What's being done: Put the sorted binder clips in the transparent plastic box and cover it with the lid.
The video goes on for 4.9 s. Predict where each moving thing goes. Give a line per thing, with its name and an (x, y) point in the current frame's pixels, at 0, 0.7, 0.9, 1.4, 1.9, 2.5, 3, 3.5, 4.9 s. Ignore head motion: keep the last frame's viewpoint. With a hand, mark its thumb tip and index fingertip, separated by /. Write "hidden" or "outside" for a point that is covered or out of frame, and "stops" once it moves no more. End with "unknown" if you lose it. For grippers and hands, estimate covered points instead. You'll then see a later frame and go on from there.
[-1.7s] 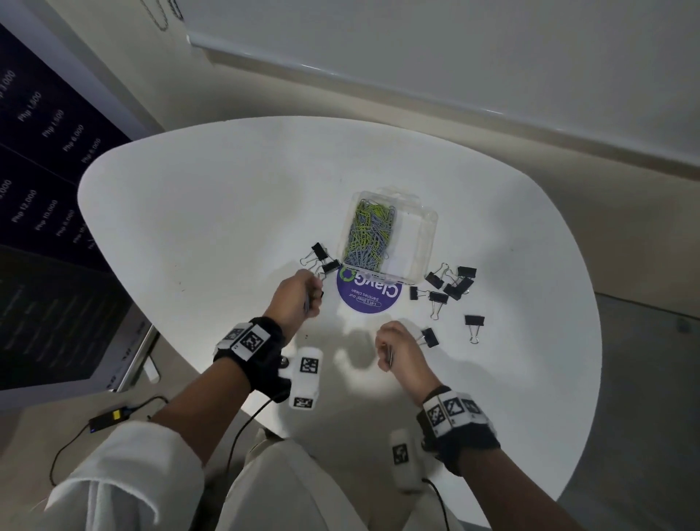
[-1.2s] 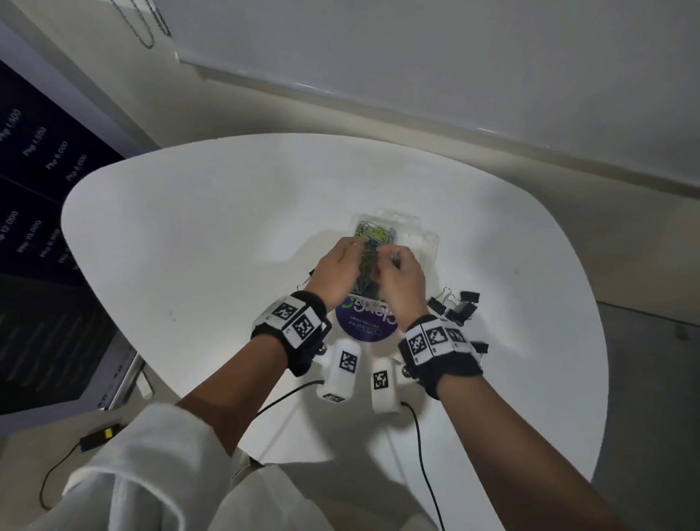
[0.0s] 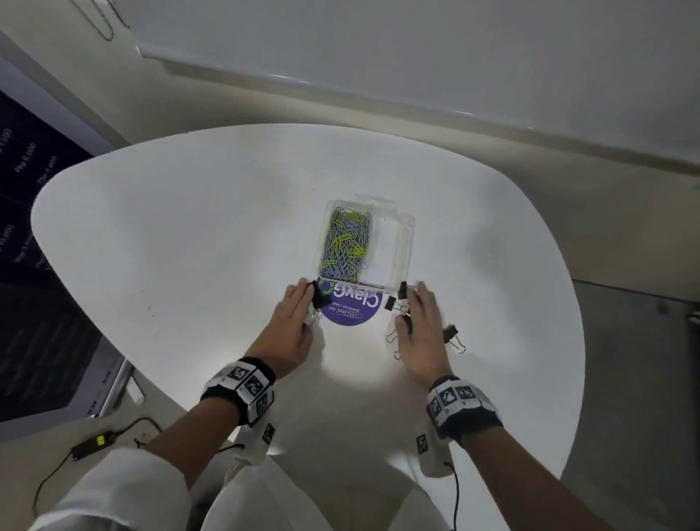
black binder clip: (316, 288) (318, 314) (319, 321) (320, 340) (305, 327) (326, 325) (321, 321) (316, 317) hidden
black binder clip: (322, 300) (352, 336) (353, 338) (336, 342) (337, 341) (337, 341) (360, 344) (327, 339) (332, 341)
black binder clip: (390, 302) (390, 308) (387, 308) (387, 308) (387, 308) (387, 308) (391, 307) (384, 328) hidden
black binder clip: (450, 333) (450, 333) (450, 333) (450, 333) (439, 337) (428, 342) (405, 352) (381, 363) hidden
black binder clip: (406, 322) (376, 362) (377, 365) (377, 365) (377, 365) (377, 365) (374, 360) (363, 382) (363, 382)
black binder clip: (402, 290) (377, 352) (384, 350) hidden hidden (363, 375) (363, 375) (363, 375) (351, 336)
black binder clip: (433, 297) (433, 297) (433, 297) (433, 297) (433, 297) (433, 297) (397, 386) stops
black binder clip: (444, 290) (444, 290) (444, 290) (444, 290) (444, 290) (444, 290) (383, 361) (370, 354) (368, 358)
black binder clip: hidden hidden (402, 322) (416, 349) (416, 349) (416, 349) hidden hidden hidden
black binder clip: hidden hidden hidden (330, 376) (330, 376) (330, 376) (351, 384) (326, 381) (326, 381)
left hand: (310, 326)/(310, 288) (340, 357)/(347, 331) (342, 365)/(354, 337) (333, 359)/(323, 332) (309, 339)/(309, 322) (339, 357)/(348, 330) (353, 367)/(359, 338) (308, 335)/(313, 311) (325, 341)/(323, 332)
right hand: (400, 316)/(410, 289) (382, 337)/(381, 307) (391, 345)/(390, 324) (362, 332)/(365, 332) (352, 261)/(351, 250) (426, 356)/(427, 331) (392, 344)/(390, 312) (382, 338)/(384, 315) (351, 340)/(353, 316)

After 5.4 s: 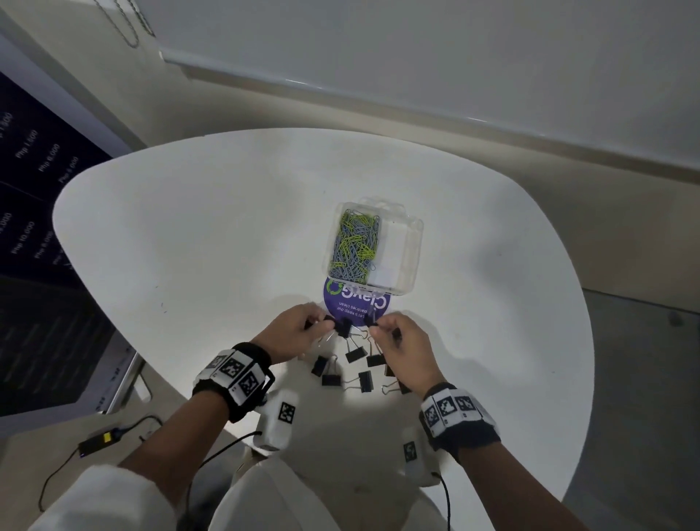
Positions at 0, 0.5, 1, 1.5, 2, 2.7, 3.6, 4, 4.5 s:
black binder clip: (329, 321) (386, 268) (344, 330) (355, 314) (355, 314) (355, 314) (349, 313) (347, 312) hidden
black binder clip: (342, 327) (394, 249) stops
black binder clip: hidden (424, 257) (397, 272) stops
black binder clip: (355, 355) (355, 355) (355, 355) (355, 355) (355, 355) (355, 355) (355, 355) (355, 355) (373, 343)
black binder clip: (390, 370) (390, 370) (390, 370) (394, 355) (401, 349) (412, 341) (411, 239) (387, 226) (387, 226)
black binder clip: (369, 321) (405, 236) (396, 241) (396, 241) (396, 241) (396, 241) hidden hidden hidden
black binder clip: (404, 386) (404, 386) (404, 386) (404, 386) (404, 386) (404, 386) (404, 386) (404, 386) (407, 362)
black binder clip: (375, 360) (375, 360) (375, 360) (375, 360) (375, 360) (392, 344) hidden hidden hidden
black binder clip: (331, 380) (331, 380) (331, 380) (341, 348) (339, 351) (335, 336) (389, 263) (383, 267) (383, 267)
left hand: (332, 323)/(320, 330) (393, 266)/(388, 259) (349, 357)/(346, 335) (323, 354)/(337, 335) (316, 319)/(331, 322) (343, 338)/(330, 339) (391, 291)/(397, 283) (353, 346)/(360, 314) (349, 342)/(348, 331)
right hand: (373, 328)/(377, 326) (408, 243)/(412, 246) (406, 282)/(403, 261) (389, 363)/(386, 354) (397, 334)/(394, 342) (388, 332)/(392, 344) (401, 229)/(401, 226) (387, 342)/(388, 323) (400, 373)/(400, 362)

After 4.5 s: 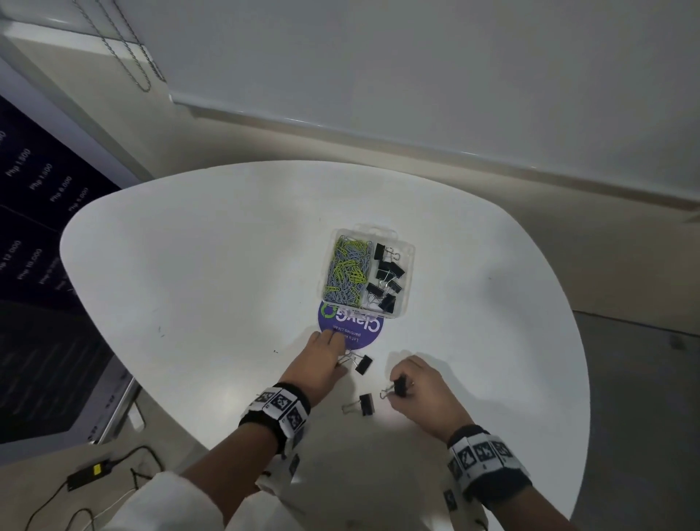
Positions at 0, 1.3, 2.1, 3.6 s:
transparent plastic box: (366, 273) (366, 273) (369, 272) (355, 318)
black binder clip: (380, 252) (380, 252) (380, 252) (364, 294)
black binder clip: (366, 404) (436, 326) hidden hidden
black binder clip: (400, 385) (421, 315) hidden hidden
left hand: (342, 366)/(341, 354) (387, 293)/(380, 279) (358, 300)/(355, 269) (342, 342)/(334, 307)
right hand: (393, 396)/(393, 385) (410, 320)/(419, 311) (378, 291)/(381, 262) (360, 344)/(361, 312)

